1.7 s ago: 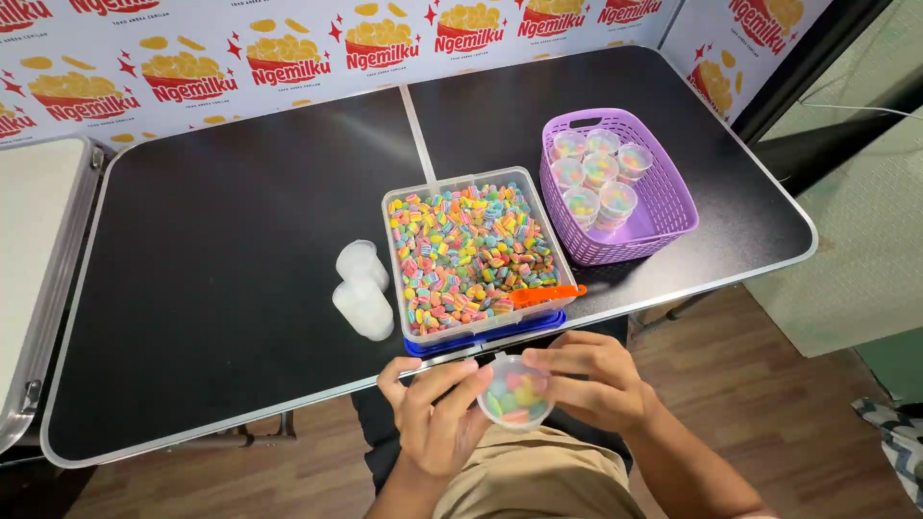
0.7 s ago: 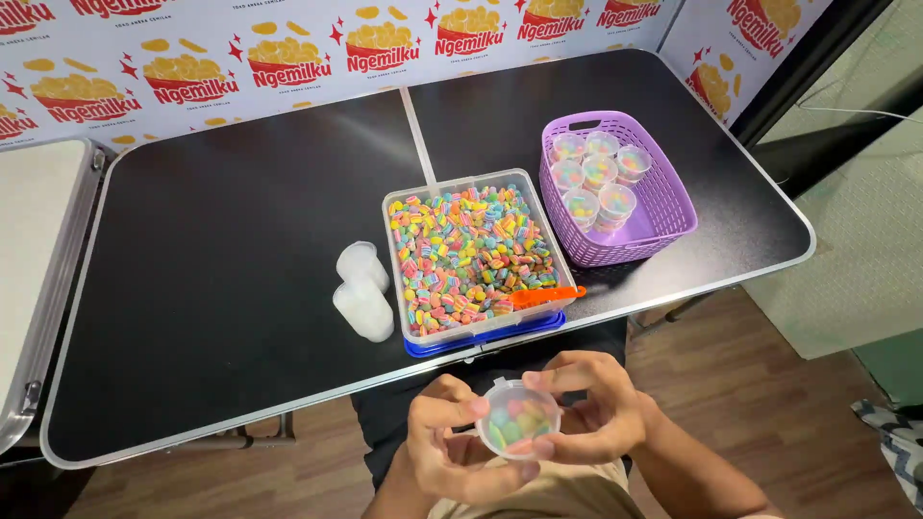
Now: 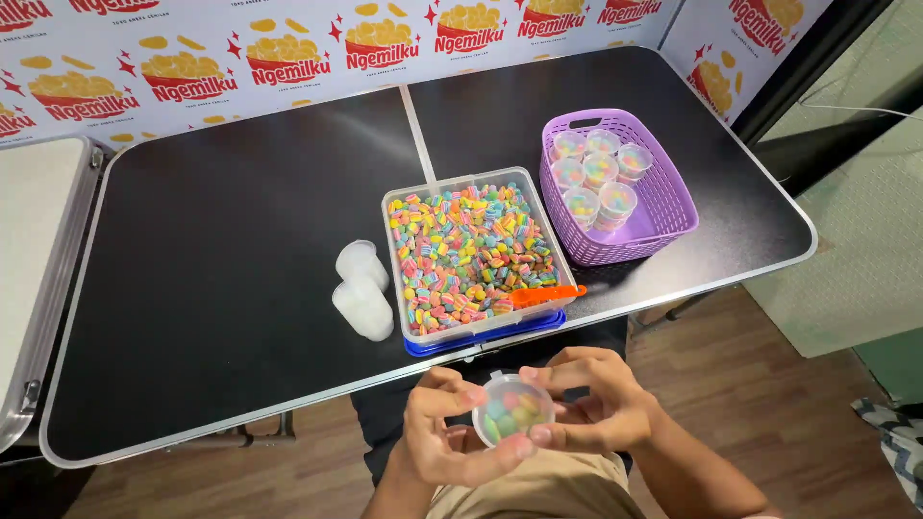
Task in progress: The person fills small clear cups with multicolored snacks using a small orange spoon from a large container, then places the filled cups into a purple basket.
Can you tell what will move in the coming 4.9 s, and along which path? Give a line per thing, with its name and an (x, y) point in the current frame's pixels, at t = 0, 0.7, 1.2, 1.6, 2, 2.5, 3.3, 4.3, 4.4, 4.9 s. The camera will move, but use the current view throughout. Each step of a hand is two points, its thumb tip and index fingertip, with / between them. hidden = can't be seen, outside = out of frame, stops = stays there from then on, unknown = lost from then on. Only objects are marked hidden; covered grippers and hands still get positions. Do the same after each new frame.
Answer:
clear lidded cup full of colorful snacks: (512, 411) (509, 396) (511, 395) (506, 381) (503, 343) (520, 338) (660, 186) hidden hidden hidden
left hand: (527, 421)/(516, 445) (483, 391)/(482, 392) (473, 388)/(486, 388) (482, 380)/(476, 364) (486, 355)/(493, 349) (503, 354)/(507, 350) (413, 343)/(403, 322) (402, 347)/(401, 323) stops
right hand: (537, 410)/(534, 428) (538, 390)/(537, 377) (519, 395)/(529, 377) (518, 384)/(513, 340) (530, 394)/(529, 287) (521, 375)/(507, 304) (650, 210)/(659, 163) (635, 216)/(647, 198) (635, 216)/(645, 199) (628, 225)/(639, 194)

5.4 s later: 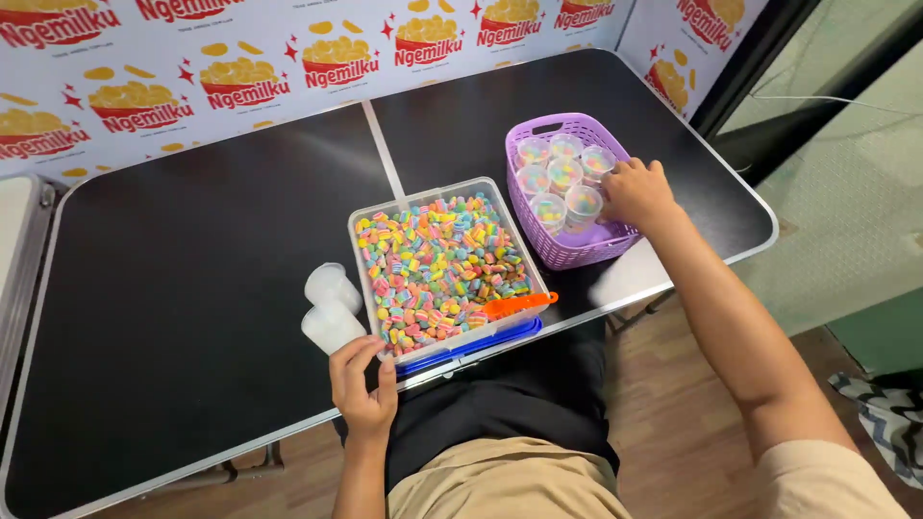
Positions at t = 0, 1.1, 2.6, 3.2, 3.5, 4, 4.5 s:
clear cup with open hinged lid: (326, 321) (323, 318) (394, 322) (398, 332) (402, 338) (397, 338) (381, 338)
small orange spoon: (518, 304) (518, 304) (499, 290) (476, 290) (472, 290) (438, 286) (408, 284)
left hand: (388, 359)/(379, 344) (332, 333)/(325, 330) (418, 334)/(396, 348) (420, 343)/(395, 357) (425, 347)/(397, 361) (418, 347)/(356, 335) (402, 346)/(354, 327)
right hand: (602, 223)/(613, 199) (534, 287)/(545, 264) (501, 287)/(517, 279) (467, 281)/(472, 279) (470, 274)/(470, 279) (438, 274)/(439, 280) (409, 288)/(412, 285)

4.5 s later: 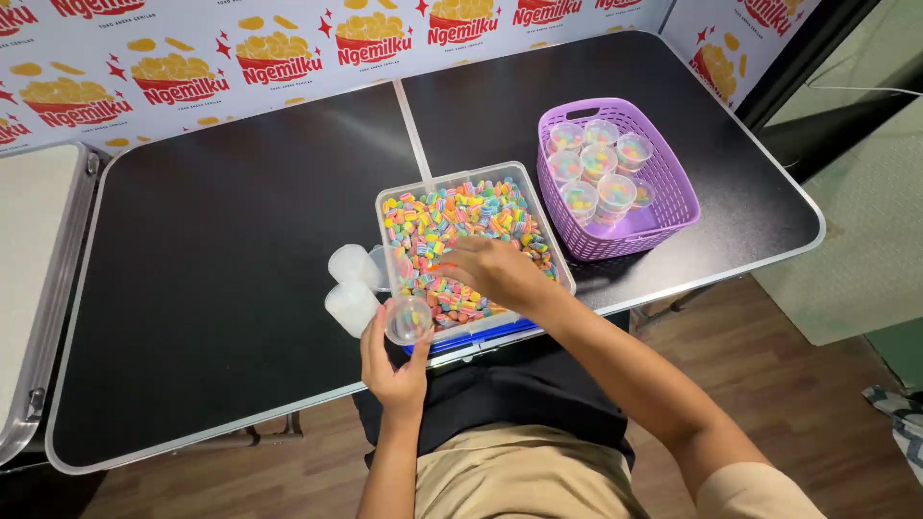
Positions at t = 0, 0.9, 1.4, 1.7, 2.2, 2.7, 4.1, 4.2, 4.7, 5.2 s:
clear cup with open hinged lid: (408, 320) (410, 319) (413, 319) (420, 317) (429, 312) (437, 313) (434, 317) (432, 316) (412, 326) (413, 326)
small orange spoon: (438, 268) (451, 271) (455, 269) (466, 264) (466, 284) (454, 313) (438, 315) (447, 301) (466, 251) (443, 258)
left hand: (428, 329)/(381, 308) (430, 329)/(382, 309) (431, 328)/(385, 306) (440, 325)/(393, 305) (459, 324)/(415, 300) (462, 327)/(417, 302) (456, 327)/(415, 298) (452, 328)/(409, 302) (438, 332)/(386, 313) (436, 331)/(387, 313)
right hand: (438, 272)/(441, 269) (454, 252)/(460, 277) (457, 245)/(463, 270) (469, 232)/(471, 254) (464, 263)/(466, 280) (452, 297)/(453, 308) (449, 318)/(450, 313) (468, 291)/(466, 292) (476, 243)/(470, 245) (448, 245)/(448, 248)

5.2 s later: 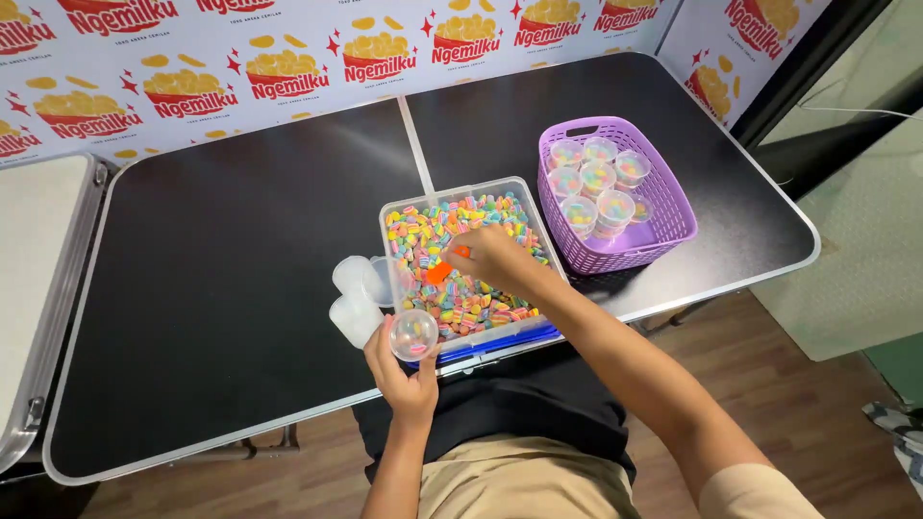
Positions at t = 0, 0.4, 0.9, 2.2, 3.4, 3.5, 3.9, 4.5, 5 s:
small orange spoon: (443, 268) (434, 260) (422, 257) (432, 265) (417, 326) (417, 329) (419, 326) (417, 327) (428, 296)
right hand: (448, 255)/(448, 258) (437, 246)/(434, 247) (425, 244)/(425, 248) (448, 243)/(449, 260) (420, 316)/(433, 322) (420, 322)/(431, 327) (424, 317)/(433, 325) (420, 318)/(428, 325) (449, 277)/(446, 284)

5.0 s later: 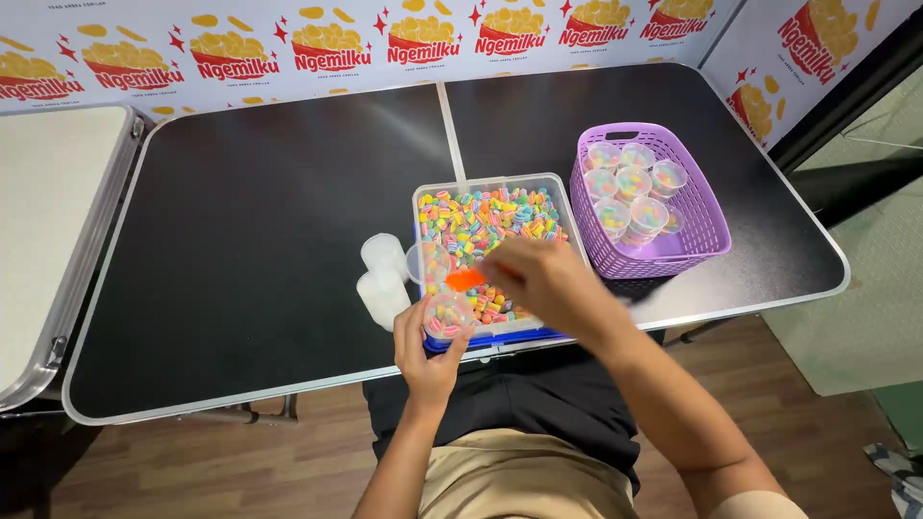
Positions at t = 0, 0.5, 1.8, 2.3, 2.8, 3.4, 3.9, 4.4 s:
small orange spoon: (469, 278) (540, 206) (526, 208) (520, 215) (513, 234) (518, 228) (515, 226) (511, 250)
right hand: (492, 263)/(488, 269) (543, 206)/(544, 202) (534, 198)/(536, 211) (530, 204)/(532, 210) (515, 218)/(520, 225) (528, 213)/(526, 226) (534, 208)/(526, 216) (525, 235)/(512, 248)

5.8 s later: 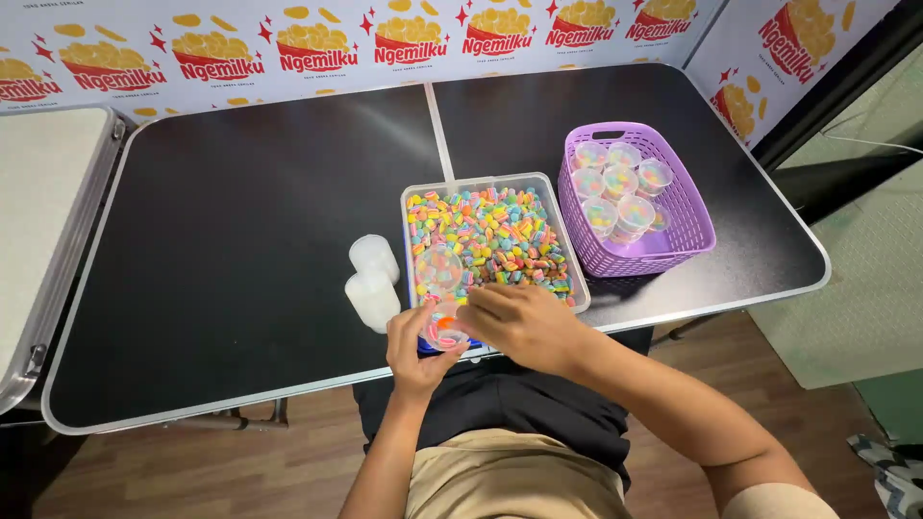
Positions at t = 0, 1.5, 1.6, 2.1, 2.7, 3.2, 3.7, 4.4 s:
clear cup with open hinged lid: (447, 326) (447, 328) (447, 325) (448, 325) (442, 326) (440, 289) (444, 287) (450, 266)
small orange spoon: (447, 321) (450, 312) (450, 309) (516, 259) (510, 238) (492, 226) stops
left hand: (469, 343)/(431, 306) (468, 342)/(432, 304) (469, 341)/(431, 305) (469, 342)/(432, 303) (464, 338)/(428, 302) (460, 300)/(426, 267) (466, 302)/(428, 266) (470, 279)/(434, 245)
right hand: (459, 322)/(473, 328) (471, 314)/(465, 316) (472, 314)/(464, 314) (540, 252)/(534, 254) (523, 232)/(521, 231) (513, 221)/(509, 223) (500, 219)/(499, 219) (506, 224)/(505, 228)

